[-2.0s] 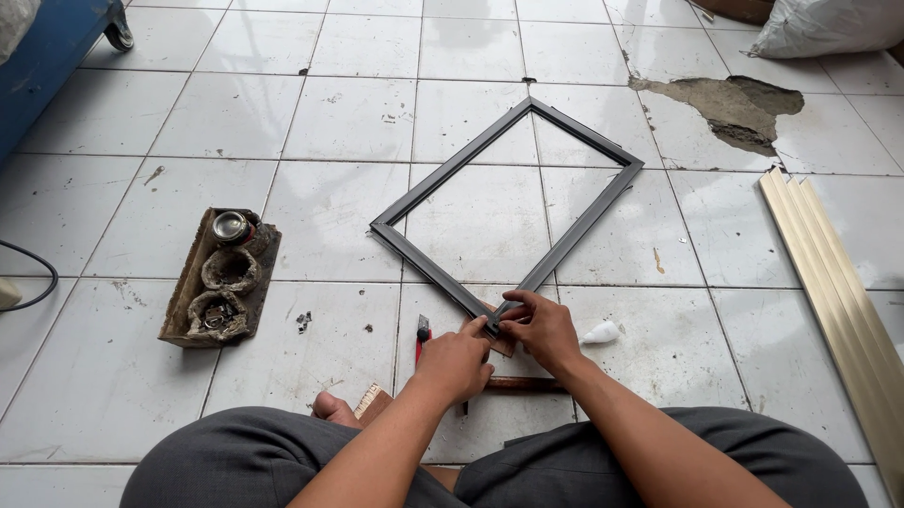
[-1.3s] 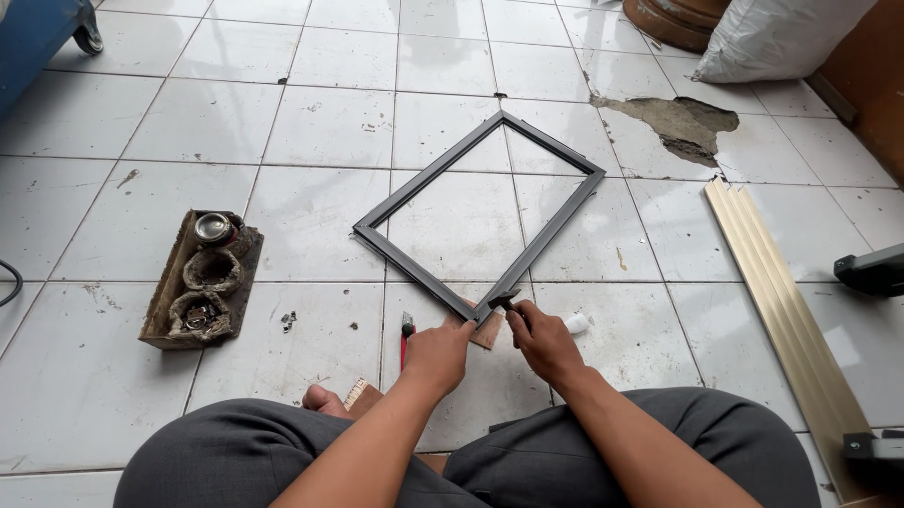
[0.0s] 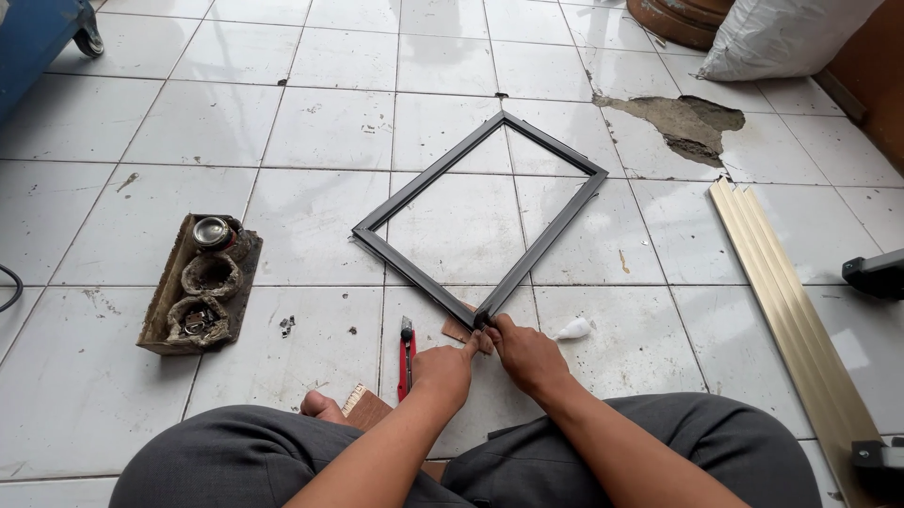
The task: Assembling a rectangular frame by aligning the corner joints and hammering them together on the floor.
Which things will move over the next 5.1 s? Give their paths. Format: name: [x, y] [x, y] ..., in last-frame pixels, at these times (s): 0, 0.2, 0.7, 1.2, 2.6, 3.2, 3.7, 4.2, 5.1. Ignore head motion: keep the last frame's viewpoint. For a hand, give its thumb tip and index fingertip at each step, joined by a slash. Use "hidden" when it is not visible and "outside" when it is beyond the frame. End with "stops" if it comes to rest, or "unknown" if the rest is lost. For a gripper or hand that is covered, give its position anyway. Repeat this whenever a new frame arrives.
dark grey rectangular frame: [483, 213] [483, 216] [482, 215] [481, 218] [470, 196] [453, 202] [501, 239] [523, 188] [445, 200]
hammer with wooden handle: [493, 327] [504, 313] [503, 311] [494, 321] [491, 385] stops
left hand: [449, 371]/[474, 338] [451, 373]/[475, 339] [452, 372]/[476, 336] [448, 377]/[472, 340] [413, 279]/[428, 295] [388, 253]/[419, 271] [379, 235]/[407, 260] [481, 299]/[476, 280] [371, 227]/[399, 224]
right hand: [493, 330]/[502, 338] [499, 315]/[504, 323] [497, 313]/[505, 323] [493, 324]/[503, 336] [434, 307]/[433, 264] [434, 327]/[460, 276] [628, 250]/[605, 255] [581, 245]/[575, 240] [562, 255]/[554, 248]

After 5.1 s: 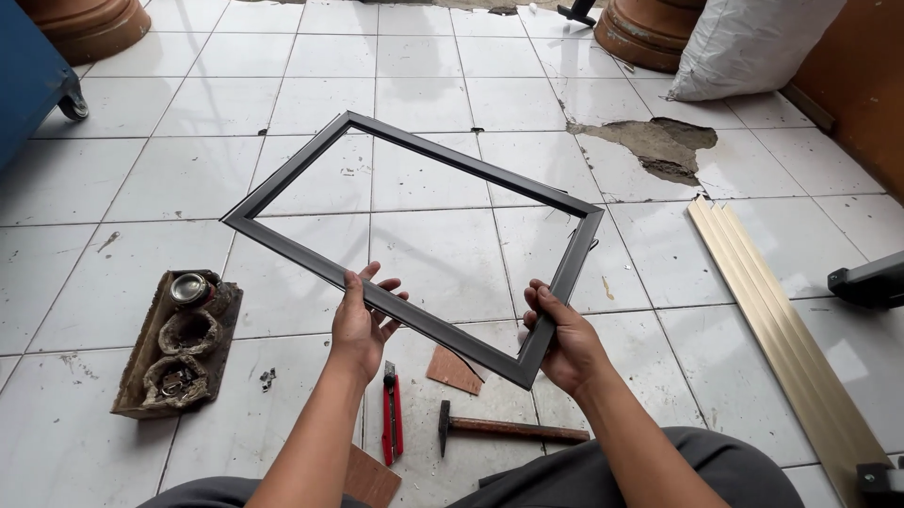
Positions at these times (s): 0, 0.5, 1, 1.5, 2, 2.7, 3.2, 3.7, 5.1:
dark grey rectangular frame: [417, 240] [438, 249] [424, 249] [411, 247] [411, 245] [412, 249] [367, 260] [317, 278] [399, 251]
left hand: [344, 271]/[375, 265] [446, 314]/[454, 322] [430, 316]/[438, 325] [424, 316]/[433, 322] [432, 326]/[419, 318] [458, 364]/[448, 372] [319, 325]/[336, 346] [335, 309]/[346, 304] [426, 415]/[437, 363]
right hand: [541, 289]/[533, 282] [518, 295]/[500, 299] [491, 354]/[493, 370] [469, 350]/[463, 356] [493, 323]/[509, 329] [473, 355]/[476, 359] [408, 361]/[417, 397] [210, 406]/[201, 403] [455, 358]/[452, 354]

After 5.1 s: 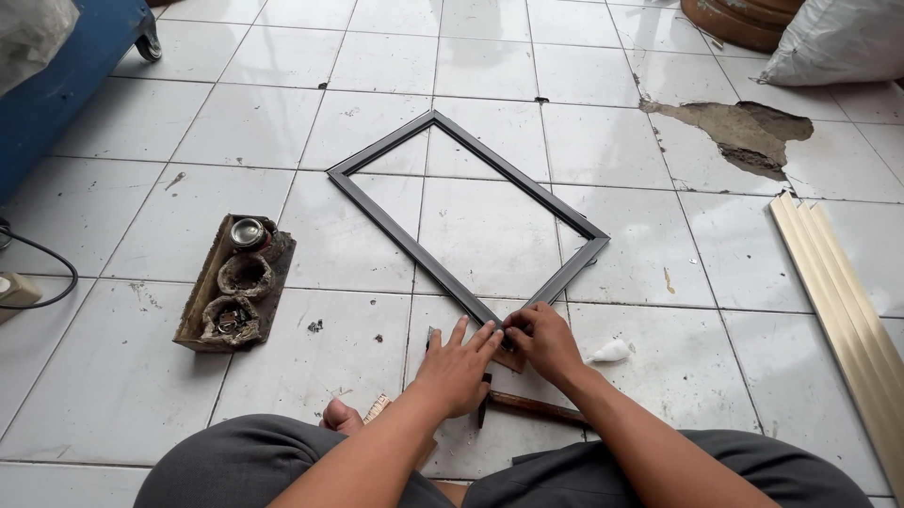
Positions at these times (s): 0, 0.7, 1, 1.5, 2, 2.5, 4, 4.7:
left hand: [481, 384]/[495, 334] [492, 373]/[488, 336] [489, 328]/[494, 310] [498, 315]/[501, 313] [500, 319]/[500, 309] [509, 316]/[508, 309] [512, 322]/[508, 315] [496, 334]/[495, 334]
right hand: [512, 332]/[508, 327] [512, 335]/[510, 329] [497, 316]/[497, 310] [499, 318]/[501, 310] [502, 314]/[504, 296] [508, 315]/[505, 303] [513, 314]/[501, 298] [519, 303]/[517, 300]

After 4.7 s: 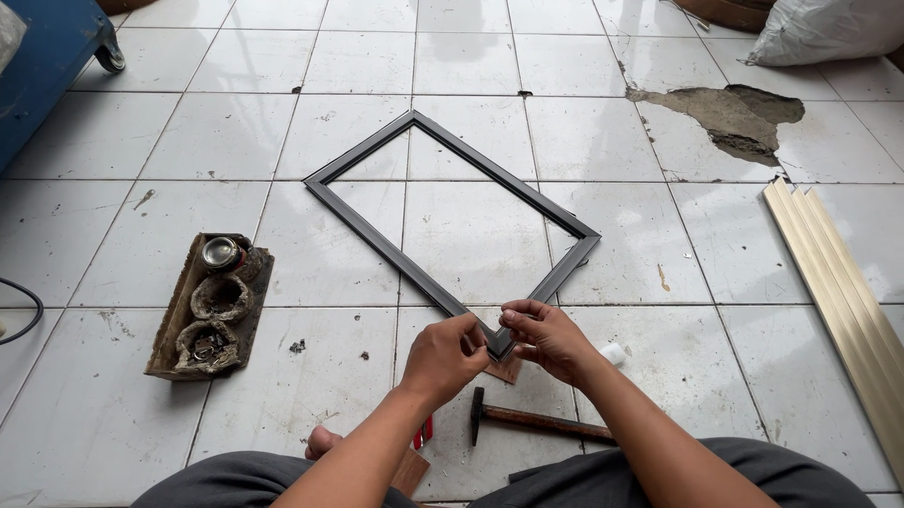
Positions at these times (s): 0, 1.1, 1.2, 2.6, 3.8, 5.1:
hammer with wooden handle: [528, 421] [528, 421] [528, 421] [510, 422] [506, 343] [511, 332]
left hand: [481, 350]/[481, 351] [465, 374]/[494, 350] [465, 376]/[494, 350] [448, 371]/[467, 348] [466, 391]/[494, 360] [464, 390]/[492, 362]
right hand: [505, 315]/[504, 311] [507, 342]/[497, 308] [505, 343]/[496, 309] [494, 428]/[498, 411] [516, 353]/[507, 330] [518, 347]/[515, 327]

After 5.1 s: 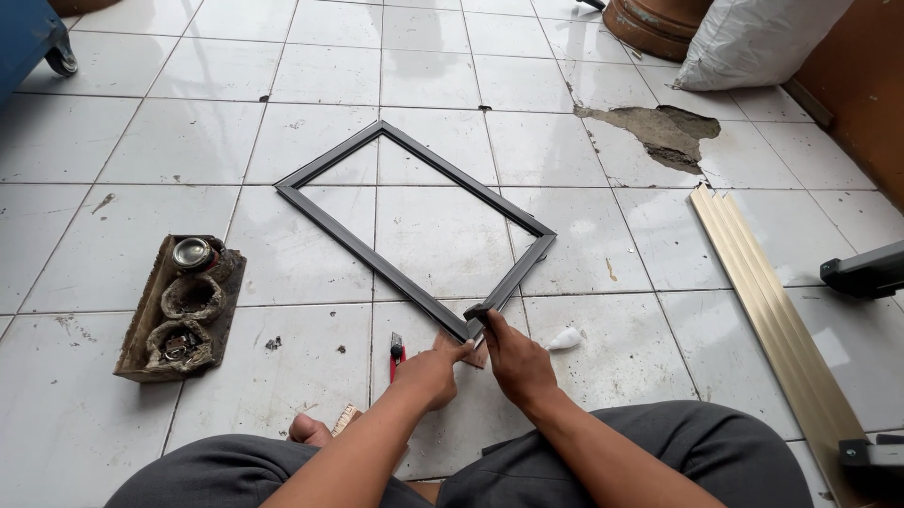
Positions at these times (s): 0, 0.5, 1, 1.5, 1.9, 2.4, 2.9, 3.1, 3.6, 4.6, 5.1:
hammer with wooden handle: [484, 320] [485, 321] [493, 370] [492, 394] [492, 394] [492, 394] [492, 394] [492, 394] [492, 394] [494, 339] [485, 328]
left hand: [442, 375]/[467, 350] [442, 377]/[468, 349] [446, 317]/[445, 296] [454, 324]/[456, 297] [446, 326]/[451, 302] [443, 350]/[454, 331] [444, 350]/[454, 332] [444, 350]/[453, 333] [445, 350]/[452, 333] [427, 364]/[448, 337] [427, 364]/[448, 329]
right hand: [492, 332]/[488, 315] [490, 333]/[487, 316] [486, 381]/[480, 368] [469, 322]/[461, 311] [478, 315]/[475, 313] [479, 332]/[476, 328] [478, 335]/[475, 331] [477, 334]/[474, 330] [478, 336]/[476, 331] [495, 345]/[490, 335] [489, 336]/[484, 322]

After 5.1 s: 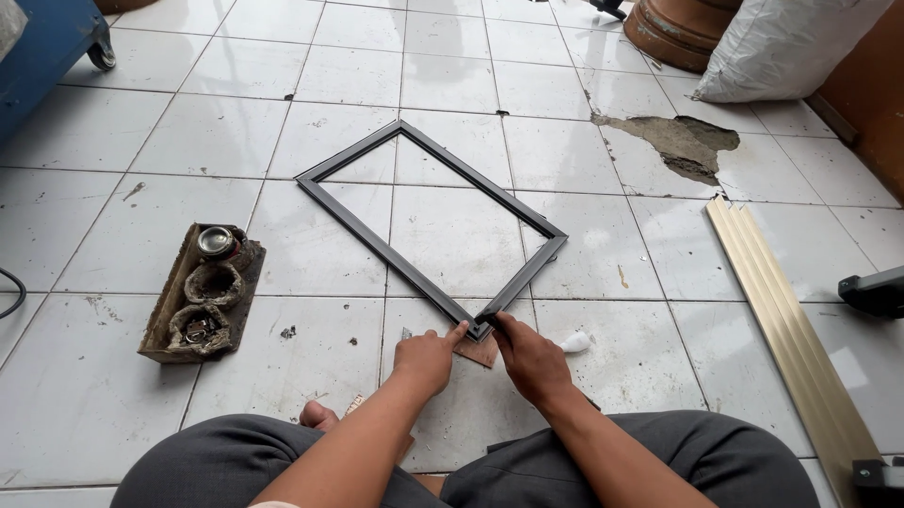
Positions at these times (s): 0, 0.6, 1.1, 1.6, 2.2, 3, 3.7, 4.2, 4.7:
dark grey rectangular frame: [432, 223] [434, 222] [433, 219] [433, 222] [432, 218] [430, 216] [496, 207] [472, 213] [473, 212]
hammer with wooden handle: [496, 325] [486, 332] [488, 328] [490, 326] [507, 372] stops
left hand: [437, 358]/[459, 326] [441, 359]/[460, 328] [442, 356]/[461, 327] [443, 358]/[461, 330] [452, 336]/[456, 306] [417, 281]/[430, 283] [375, 256]/[408, 258] [436, 284]/[438, 285] [441, 282]/[442, 287]
right hand: [500, 332]/[496, 318] [493, 336]/[488, 326] [497, 335]/[496, 330] [495, 335]/[492, 327] [500, 382]/[494, 369] [471, 311]/[470, 294] [599, 271]/[561, 272] [488, 301]/[485, 309] [483, 298]/[480, 311]

